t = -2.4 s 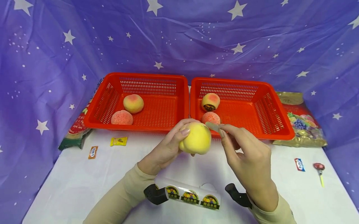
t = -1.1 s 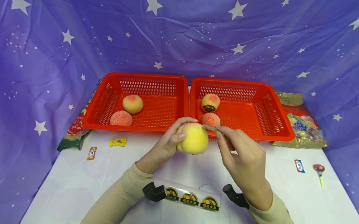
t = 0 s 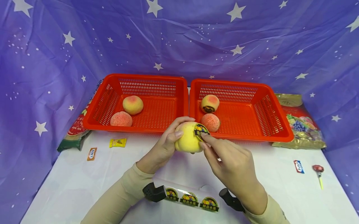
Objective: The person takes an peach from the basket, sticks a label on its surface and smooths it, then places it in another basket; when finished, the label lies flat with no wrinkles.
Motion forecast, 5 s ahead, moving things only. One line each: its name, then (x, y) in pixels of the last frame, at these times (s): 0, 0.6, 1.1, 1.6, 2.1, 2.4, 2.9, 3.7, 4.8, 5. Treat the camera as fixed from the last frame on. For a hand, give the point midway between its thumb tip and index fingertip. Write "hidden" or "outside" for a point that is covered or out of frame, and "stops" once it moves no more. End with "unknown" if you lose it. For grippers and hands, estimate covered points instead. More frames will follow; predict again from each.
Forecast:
round black and gold fruit label: (201, 132) (195, 130) (193, 129) (190, 135) (191, 136) (194, 137) (197, 138) (197, 138) (196, 136) (195, 136)
left hand: (189, 126) (183, 123) (183, 122) (185, 129) (188, 125) (191, 127) stops
right hand: (202, 143) (195, 153) (201, 144) (201, 148) (201, 148) (203, 148) (204, 146) (206, 142) (212, 140) (210, 140)

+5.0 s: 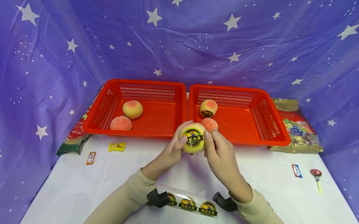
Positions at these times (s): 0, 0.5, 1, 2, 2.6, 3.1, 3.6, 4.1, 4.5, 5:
yellow-pink peach: (192, 138) (193, 137) (194, 138) (198, 140) (198, 140) (199, 140) (199, 141) (204, 137) (215, 132) (236, 119)
round black and gold fruit label: (193, 138) (195, 138) (194, 137) (197, 142) (198, 140) (199, 139) (200, 139) (202, 136) (214, 132) (234, 117)
left hand: (192, 129) (192, 130) (188, 128) (189, 130) (197, 136) (195, 137) (192, 136) (195, 135) (195, 137) (199, 145)
right hand: (208, 143) (208, 142) (209, 141) (203, 142) (203, 141) (204, 141) (204, 141) (206, 137) (219, 133) (242, 118)

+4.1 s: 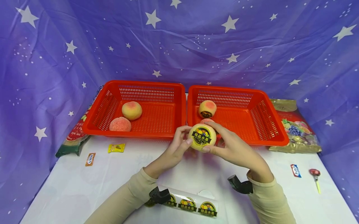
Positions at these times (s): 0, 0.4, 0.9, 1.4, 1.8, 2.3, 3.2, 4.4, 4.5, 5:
yellow-pink peach: (203, 137) (214, 132) (235, 119) (233, 107) (230, 107) (227, 109) stops
round black and gold fruit label: (201, 136) (213, 132) (233, 117) (228, 104) (225, 106) (224, 111) stops
left hand: (194, 135) (194, 137) (198, 145) (198, 142) (197, 142) (197, 142) (198, 143) (157, 141) (156, 140) (154, 139)
right hand: (205, 137) (218, 133) (240, 118) (237, 105) (232, 106) (230, 109) (229, 110) (237, 102) (234, 99) (182, 99)

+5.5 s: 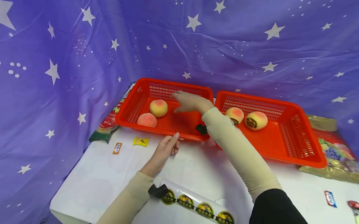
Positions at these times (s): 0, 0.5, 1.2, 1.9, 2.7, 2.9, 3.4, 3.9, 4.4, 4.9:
yellow-pink peach: (159, 108) (159, 108) (162, 109) (187, 113) (213, 170) stops
left hand: (180, 139) (180, 139) (181, 139) (180, 141) (181, 141) (180, 140) (180, 140) (180, 140) (173, 154) (164, 181)
right hand: (172, 105) (160, 102) (160, 109) (187, 113) (216, 174) (215, 174) (213, 172) stops

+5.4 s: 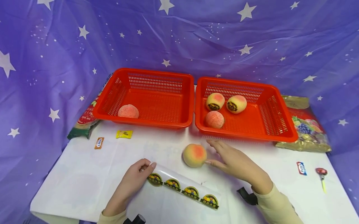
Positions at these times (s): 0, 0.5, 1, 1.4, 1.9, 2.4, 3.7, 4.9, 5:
round black and gold fruit label: hidden hidden hidden (206, 161) (206, 162) (206, 160) (213, 158) (219, 148) (220, 147)
strip of fruit labels: (183, 186) (176, 171) (177, 165) (178, 165) (177, 175) (179, 175) (182, 180) stops
left hand: (154, 169) (141, 164) (141, 160) (142, 159) (147, 161) (148, 162) (201, 158) (197, 146) (197, 148)
right hand: (209, 153) (208, 162) (208, 166) (210, 165) (211, 162) (212, 161) (219, 160) (228, 151) (229, 149)

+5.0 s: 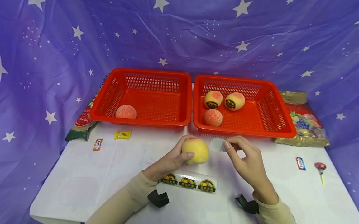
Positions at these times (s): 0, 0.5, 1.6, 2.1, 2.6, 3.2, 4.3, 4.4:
yellow-pink peach: (195, 151) (195, 151) (192, 151) (190, 151) (188, 152) (188, 152) (190, 148) (190, 148)
round black and gold fruit label: (218, 145) (216, 142) (200, 146) (198, 146) (195, 146) (195, 146) (198, 140) (198, 140)
right hand: (227, 147) (225, 145) (207, 154) (200, 159) (198, 163) (200, 161) (198, 154) (198, 154)

